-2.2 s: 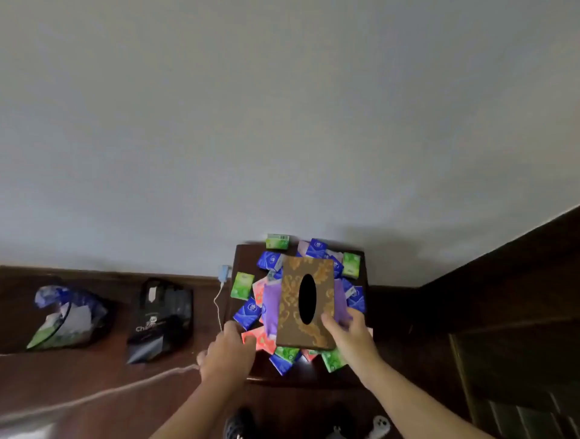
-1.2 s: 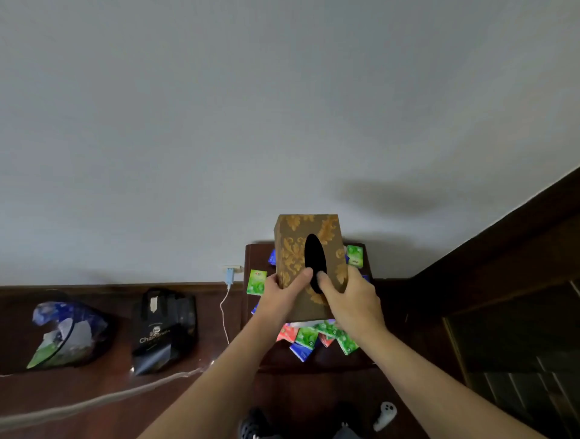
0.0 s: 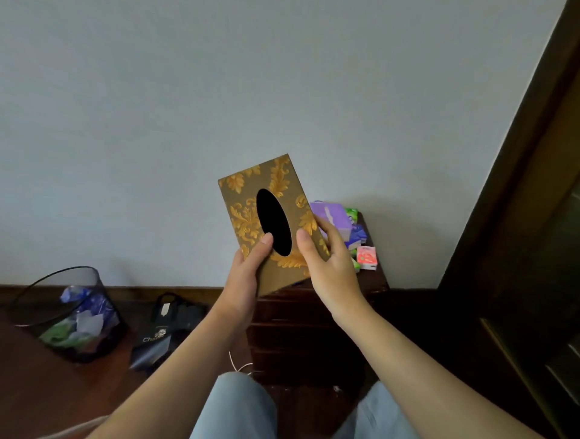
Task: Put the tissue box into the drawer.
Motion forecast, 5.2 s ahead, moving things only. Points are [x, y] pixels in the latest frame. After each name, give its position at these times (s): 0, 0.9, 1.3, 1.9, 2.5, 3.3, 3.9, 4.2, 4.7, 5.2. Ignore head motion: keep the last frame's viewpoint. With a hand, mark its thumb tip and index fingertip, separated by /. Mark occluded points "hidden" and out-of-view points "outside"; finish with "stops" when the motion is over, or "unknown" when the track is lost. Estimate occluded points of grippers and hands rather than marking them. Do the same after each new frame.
brown tissue box with gold leaf pattern: [273, 224] [277, 278] [282, 273] [280, 272] [242, 284] [226, 346] [264, 360] [278, 355] [285, 351] [274, 343]
dark wooden drawer: [308, 333] [308, 333] [308, 333] [320, 335] [307, 340] [295, 364] [310, 370] stops
left hand: [274, 239]/[285, 237] [276, 289]/[264, 284] [282, 286]/[269, 280] [279, 287]/[268, 281] [242, 299]/[234, 295] [221, 356]/[216, 363] [260, 365]/[266, 378] [261, 348]/[267, 361] [255, 364]/[243, 366] [261, 366]/[245, 357]
right hand: [301, 230]/[307, 214] [351, 323]/[369, 327] [347, 325]/[372, 325] [353, 331]/[371, 330] [313, 366]/[319, 337] [326, 392]/[319, 388] [300, 372]/[305, 374] [278, 363]/[286, 366] [280, 351]/[301, 363] [272, 345]/[292, 346]

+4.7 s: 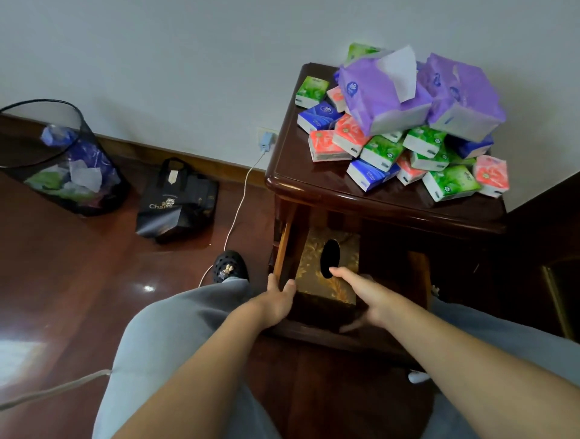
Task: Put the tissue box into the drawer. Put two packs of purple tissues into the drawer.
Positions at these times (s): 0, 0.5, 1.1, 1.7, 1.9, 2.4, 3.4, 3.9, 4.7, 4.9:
brown tissue box with gold leaf pattern: [328, 270] [311, 254] [311, 246] [328, 244] stops
purple tissue pack with white tissue sticking out: [384, 93] [384, 93] [384, 93] [384, 93] [384, 93] [383, 91] [330, 257] [312, 278] [331, 272] [352, 273]
purple tissue pack with narrow slit: [461, 97] [461, 97] [461, 97] [461, 97] [461, 97] [462, 94] [404, 257] [381, 287] [360, 259] [359, 259]
left hand: [289, 278]/[270, 273] [295, 281]/[273, 262] [295, 277]/[277, 261] [358, 179]/[350, 176] [373, 113]/[346, 116] [378, 107]/[337, 115] [330, 281]/[327, 263] [310, 292]/[297, 278] [325, 290]/[306, 252] [344, 294]/[329, 253]
right hand: [324, 271]/[340, 283] [308, 256]/[328, 258] [318, 256]/[337, 246] [397, 192]/[389, 208] [499, 111]/[493, 128] [474, 105]/[471, 128] [412, 281]/[398, 262] [388, 297]/[400, 289] [371, 269]/[376, 271] [371, 267]/[360, 274]

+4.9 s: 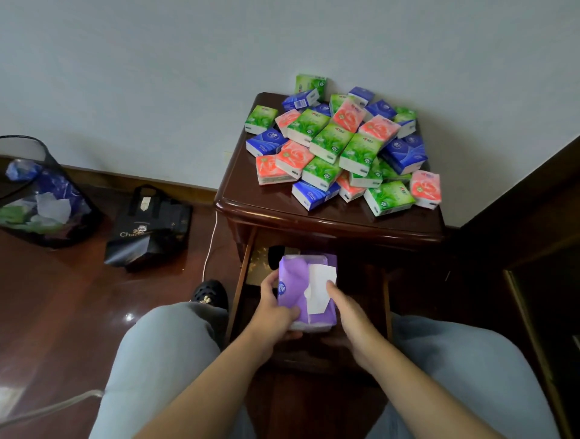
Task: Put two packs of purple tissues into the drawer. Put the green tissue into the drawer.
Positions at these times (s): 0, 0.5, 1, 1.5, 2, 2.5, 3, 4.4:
purple tissue pack with white tissue sticking out: [307, 291] [358, 306] [356, 295] [356, 280] [355, 271] stops
purple tissue pack with narrow slit: [321, 276] [318, 277] [318, 277] [318, 277] [318, 265] stops
small green tissue pack: [360, 153] [360, 153] [360, 153] [360, 153] [360, 153] [360, 153] [360, 153] [410, 155]
small green tissue pack: [330, 143] [330, 143] [330, 143] [330, 143] [330, 143] [330, 143] [330, 143] [329, 156]
left hand: [300, 313]/[285, 273] [313, 328]/[312, 301] [324, 328]/[318, 303] [297, 313]/[287, 276] [300, 313]/[285, 275] [305, 302]/[299, 280] [324, 174]/[321, 169] [341, 168]/[310, 132]
right hand: [325, 284]/[316, 292] [362, 330]/[366, 322] [360, 305]/[365, 309] [339, 292]/[337, 295] [337, 283]/[334, 277] [340, 287]/[335, 282] [378, 164]/[383, 156] [376, 188]/[400, 136]

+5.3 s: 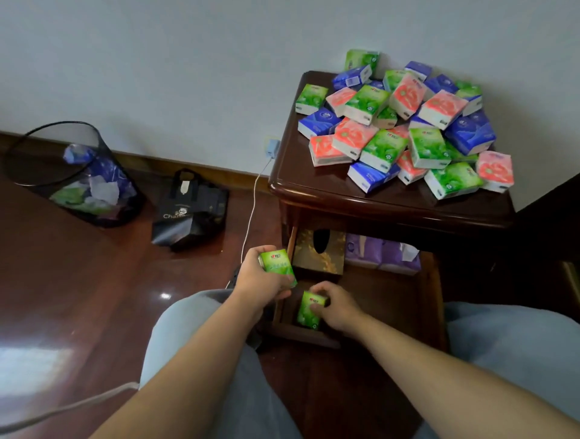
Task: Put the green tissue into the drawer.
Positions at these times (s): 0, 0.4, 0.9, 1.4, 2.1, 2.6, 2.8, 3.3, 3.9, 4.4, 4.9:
small green tissue pack: [311, 310] [293, 312] stops
small green tissue pack: [277, 266] [271, 270] [285, 275] [325, 301] [315, 315] stops
small green tissue pack: [429, 147] [429, 147] [429, 147] [429, 147] [429, 147] [429, 147] [429, 147] [426, 142] [467, 143] [416, 240] [359, 306]
small green tissue pack: [383, 150] [383, 150] [383, 150] [383, 150] [383, 150] [383, 150] [383, 150] [392, 144] [403, 155] [350, 232] [315, 270]
left hand: [294, 280]/[279, 251] [274, 258]/[269, 251] [271, 249]/[276, 245] [286, 273]/[281, 270] [287, 293]/[286, 282] [327, 220]/[328, 211] [359, 169]/[357, 152] [401, 168]/[386, 142] [400, 179]/[385, 131] [364, 259]/[341, 224] [329, 288]/[316, 258]
right hand: [312, 306]/[312, 293] [302, 307]/[300, 297] [310, 254]/[302, 259] [318, 297]/[318, 284] [319, 316]/[315, 300] [346, 234]/[350, 248] [401, 175]/[406, 168] [409, 157]/[425, 142] [459, 166]/[493, 128] [392, 256]/[400, 230] [355, 296]/[356, 291]

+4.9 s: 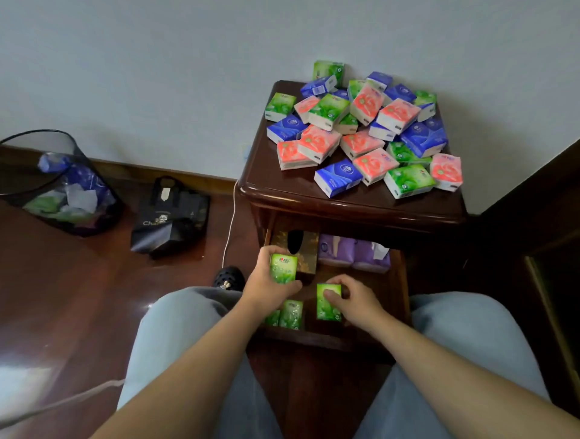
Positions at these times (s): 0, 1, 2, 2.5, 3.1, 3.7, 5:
small green tissue pack: [329, 301] [312, 316] stops
small green tissue pack: [284, 268] [296, 289] [332, 321] [328, 322] [337, 323] stops
small green tissue pack: [409, 180] [409, 180] [409, 180] [409, 180] [409, 180] [411, 196] [362, 237]
small pink tissue pack: [446, 171] [446, 171] [446, 171] [446, 171] [446, 171] [446, 171] [433, 225]
left hand: [298, 284]/[285, 256] [290, 269]/[294, 271] [297, 310]/[295, 293] [302, 316]/[302, 297] [341, 257]/[336, 259] [377, 212]/[376, 206] [362, 253]/[364, 206]
right hand: [325, 292]/[327, 287] [321, 288]/[315, 281] [334, 319]/[329, 305] [321, 320]/[314, 303] [390, 232]/[397, 210] [399, 212]/[420, 193] [424, 250]/[436, 198]

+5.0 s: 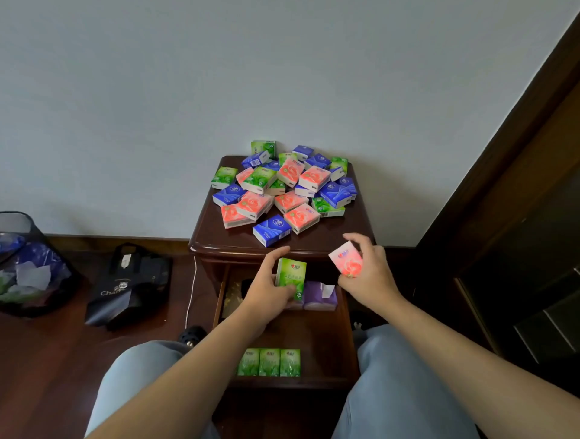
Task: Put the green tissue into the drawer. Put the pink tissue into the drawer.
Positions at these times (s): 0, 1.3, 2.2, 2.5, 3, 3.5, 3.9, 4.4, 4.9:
small green tissue pack: [291, 277] [276, 343] [287, 342] [306, 335] [328, 361] [328, 368] [329, 365] stops
small pink tissue pack: [347, 260] [316, 365] [309, 362] stops
left hand: [294, 291]/[290, 251] [281, 339]/[277, 328] [288, 343]/[275, 319] [295, 353]/[285, 321] [290, 361]/[286, 352] [285, 359]/[280, 348] [279, 356]/[271, 344] [262, 279]/[233, 279] [250, 245]/[199, 253]
right hand: [345, 282]/[345, 239] [321, 357]/[313, 347] [296, 347]/[284, 320] [305, 335]/[301, 325] [334, 342]/[328, 339] [315, 352]/[315, 341] [293, 357]/[296, 346] [319, 276]/[350, 280] [324, 255]/[362, 263]

